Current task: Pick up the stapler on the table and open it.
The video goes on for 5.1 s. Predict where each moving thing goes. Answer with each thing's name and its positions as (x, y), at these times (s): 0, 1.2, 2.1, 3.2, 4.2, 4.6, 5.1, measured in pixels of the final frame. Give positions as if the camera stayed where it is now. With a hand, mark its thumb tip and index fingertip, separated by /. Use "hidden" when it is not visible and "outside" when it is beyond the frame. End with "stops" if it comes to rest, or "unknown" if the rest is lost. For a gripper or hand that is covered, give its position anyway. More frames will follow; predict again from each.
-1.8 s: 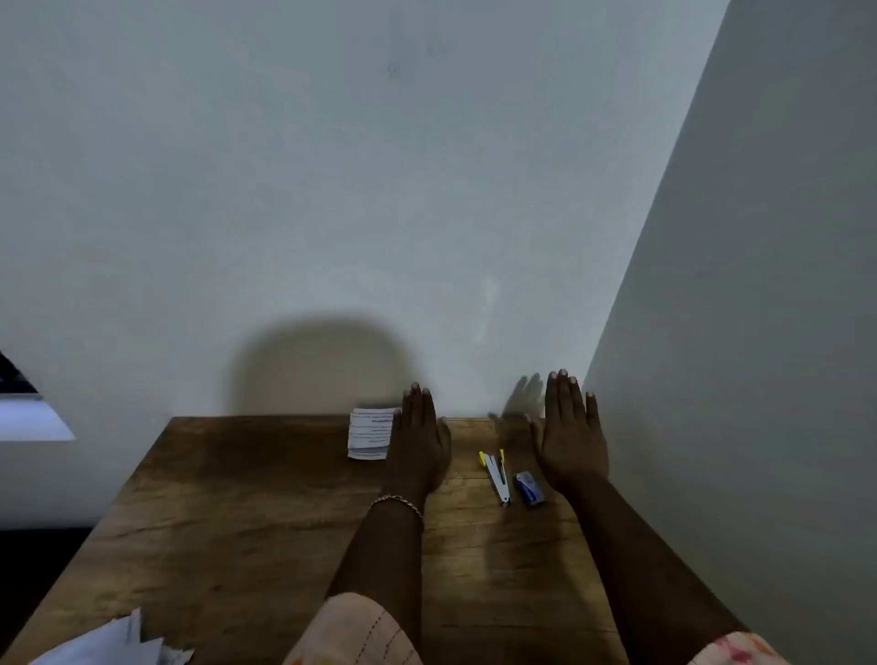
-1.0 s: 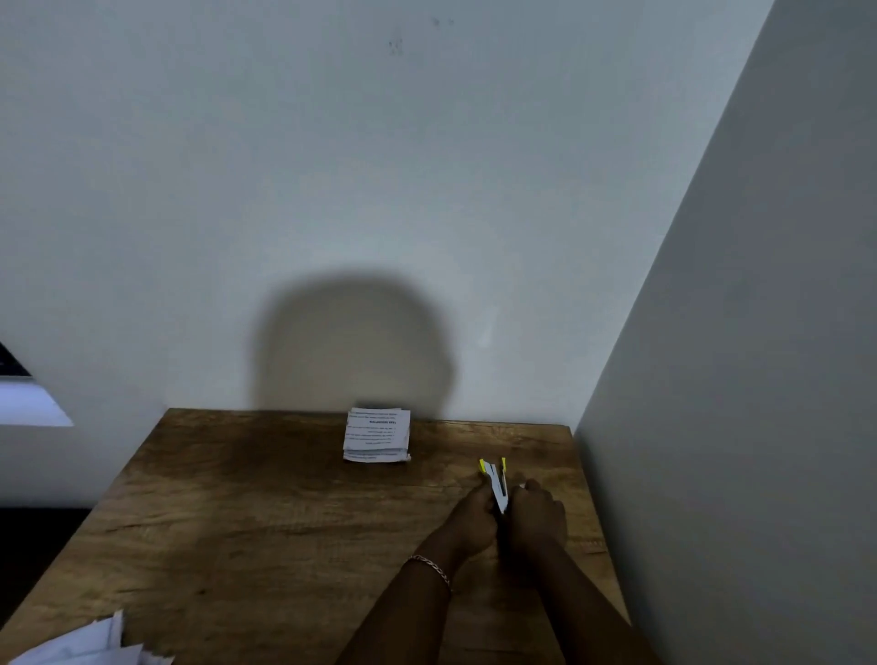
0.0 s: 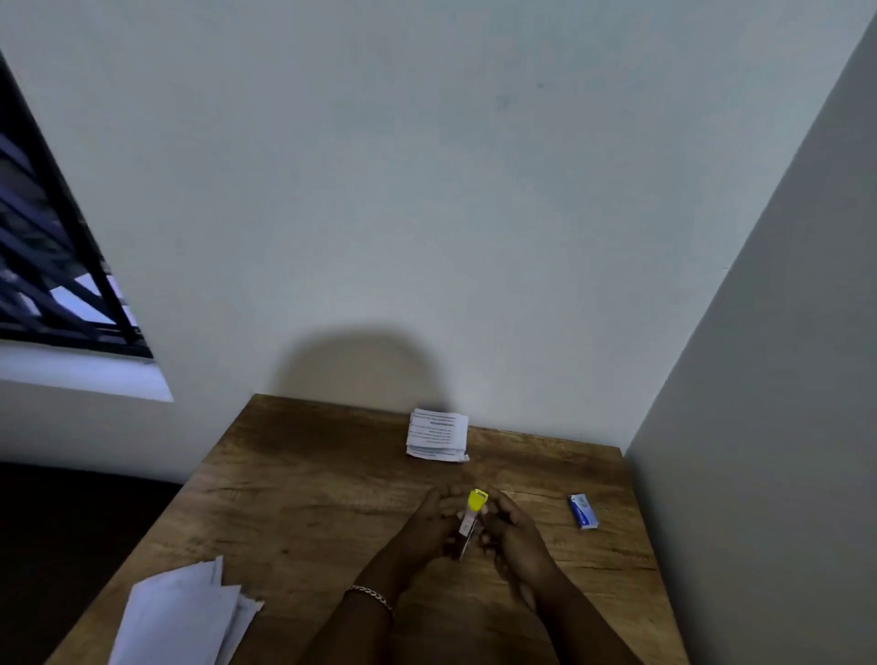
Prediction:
yellow and white stapler: (470, 520) (446, 542) (372, 589) (325, 624) (361, 587) (359, 624) (366, 620)
left hand: (471, 520)/(471, 498) (439, 534)/(434, 532) (410, 528)/(420, 545) (374, 566)/(385, 585) (363, 562)/(366, 586) (391, 603)/(390, 593) (391, 586)/(409, 579)
right hand: (481, 514)/(473, 491) (438, 526)/(440, 538) (426, 523)/(419, 532) (380, 550)/(370, 574) (390, 554)/(375, 579) (413, 553)/(406, 572) (398, 560)/(403, 551)

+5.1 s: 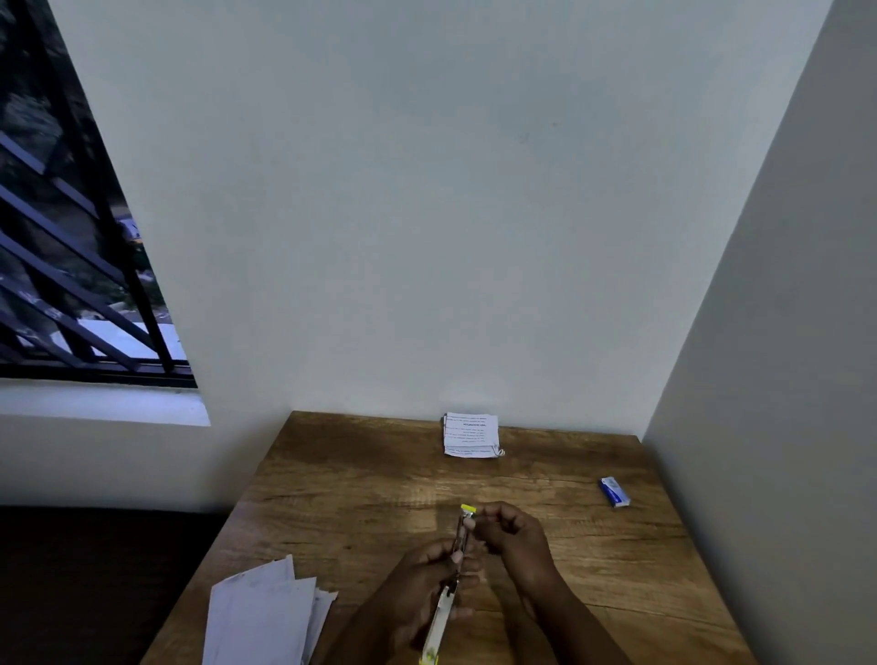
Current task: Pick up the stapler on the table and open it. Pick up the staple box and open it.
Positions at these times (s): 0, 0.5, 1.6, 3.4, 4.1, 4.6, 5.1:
yellow and white stapler: (451, 581) (459, 542) (465, 576) hidden (484, 598) stops
small blue staple box: (614, 491) (614, 491) (614, 491) (587, 489) (500, 512) (471, 517) (466, 520)
left hand: (462, 557)/(476, 551) (460, 556)/(463, 561) (460, 535)/(452, 548) (587, 510)/(575, 488) (497, 512)/(491, 514) (465, 517)/(460, 515) (477, 542)/(459, 518)
right hand: (467, 532)/(468, 526) (474, 529)/(449, 554) (458, 582)/(465, 585) (587, 483)/(588, 490) (505, 509)/(497, 511) (494, 546)/(489, 543) (494, 543)/(493, 533)

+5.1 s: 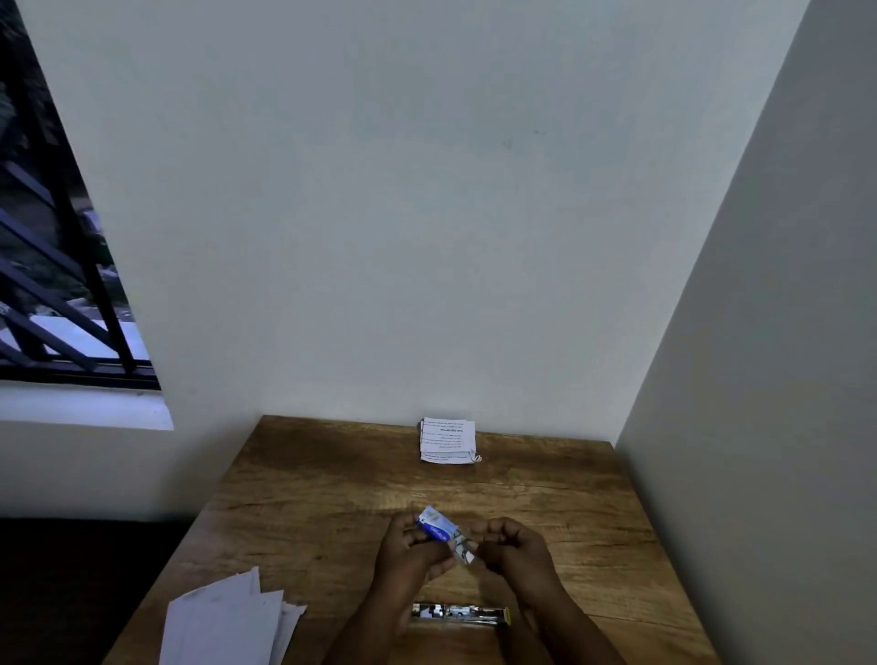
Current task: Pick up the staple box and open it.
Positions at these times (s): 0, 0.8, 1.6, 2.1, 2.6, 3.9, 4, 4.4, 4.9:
small blue staple box: (441, 528) (438, 540) (439, 543) (439, 538) (462, 524) (581, 498) (587, 490) (583, 483) (580, 488)
left hand: (452, 550)/(434, 526) (451, 567)/(439, 538) (454, 570)/(439, 543) (450, 562)/(435, 534) (471, 541)/(460, 518) (588, 542)/(591, 515) (596, 532)/(604, 504) (594, 506)/(592, 487) (508, 534)/(514, 526)
right hand: (469, 552)/(468, 542) (460, 568)/(452, 559) (469, 533)/(460, 536) (487, 547)/(481, 551) (482, 554)/(479, 546) (583, 512)/(588, 518) (593, 504)/(596, 506) (591, 498)/(593, 502) (529, 539)/(525, 537)

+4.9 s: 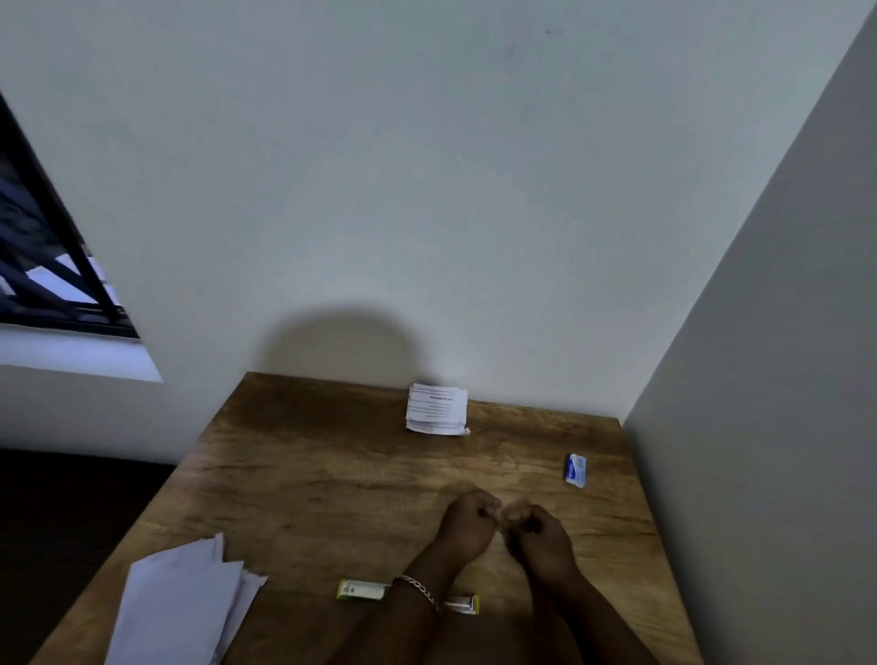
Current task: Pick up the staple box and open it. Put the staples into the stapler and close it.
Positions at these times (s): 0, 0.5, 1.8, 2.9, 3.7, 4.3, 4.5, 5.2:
yellow and white stapler: (384, 592) (423, 626) (414, 656) (415, 620) (418, 615) (418, 610) (413, 611) (424, 607)
strip of metal staples: hidden hidden hidden hidden (481, 583) (454, 591) stops
left hand: (488, 518)/(497, 509) (438, 624)/(446, 584) (435, 614)/(442, 627) (422, 615)/(428, 597) stops
right hand: (509, 526)/(505, 523) (472, 633)/(462, 607) (467, 619)/(470, 618) (455, 578)/(461, 584) (452, 602)/(460, 592) (434, 604)/(440, 596) (428, 613)/(437, 596) (444, 592)/(433, 586)

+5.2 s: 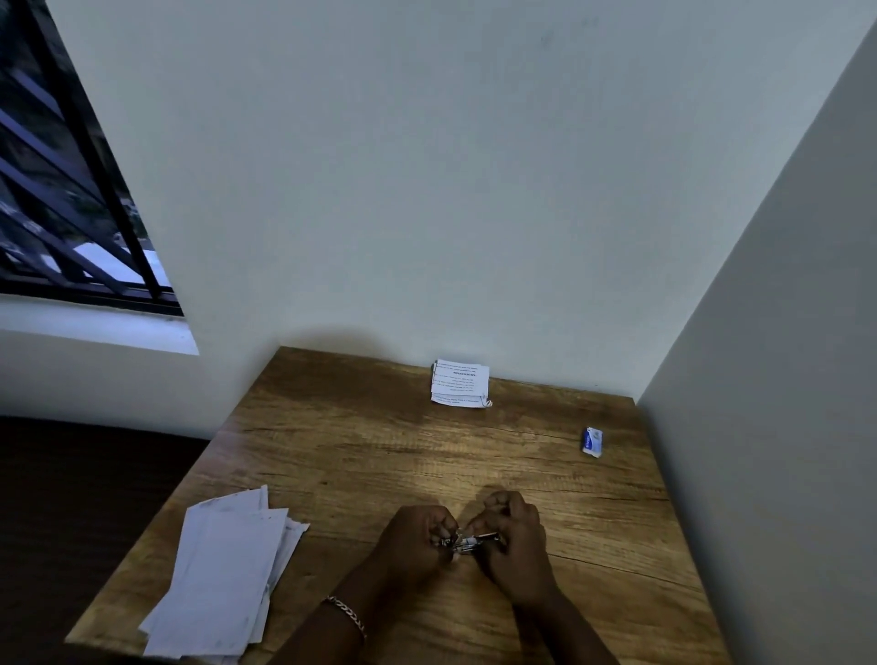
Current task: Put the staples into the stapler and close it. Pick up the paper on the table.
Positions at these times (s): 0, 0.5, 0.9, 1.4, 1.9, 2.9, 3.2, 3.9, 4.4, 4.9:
yellow and white stapler: (459, 544) (468, 544) (453, 583) (457, 591) (484, 537) (506, 538) (494, 540) (465, 547) stops
stack of blank white paper: (223, 577) (223, 577) (223, 577) (223, 577) (223, 577) (223, 577) (223, 577) (162, 588) (127, 594) (207, 515)
left hand: (454, 561)/(457, 541) (455, 559)/(457, 531) (479, 564)/(480, 552) (485, 560)/(498, 565) (433, 477)/(492, 528) (501, 556)/(507, 534) (497, 551)/(503, 541) (209, 545)/(202, 527) (197, 545)/(175, 530) (259, 490)/(247, 463)
right hand: (473, 540)/(463, 534) (515, 534)/(509, 535) (494, 554)/(490, 544) (485, 547)/(490, 539) (499, 524)/(500, 508) (522, 553)/(511, 520) (507, 546)/(504, 526) (293, 534)/(295, 520) (258, 533)/(266, 525) (325, 472)/(324, 475)

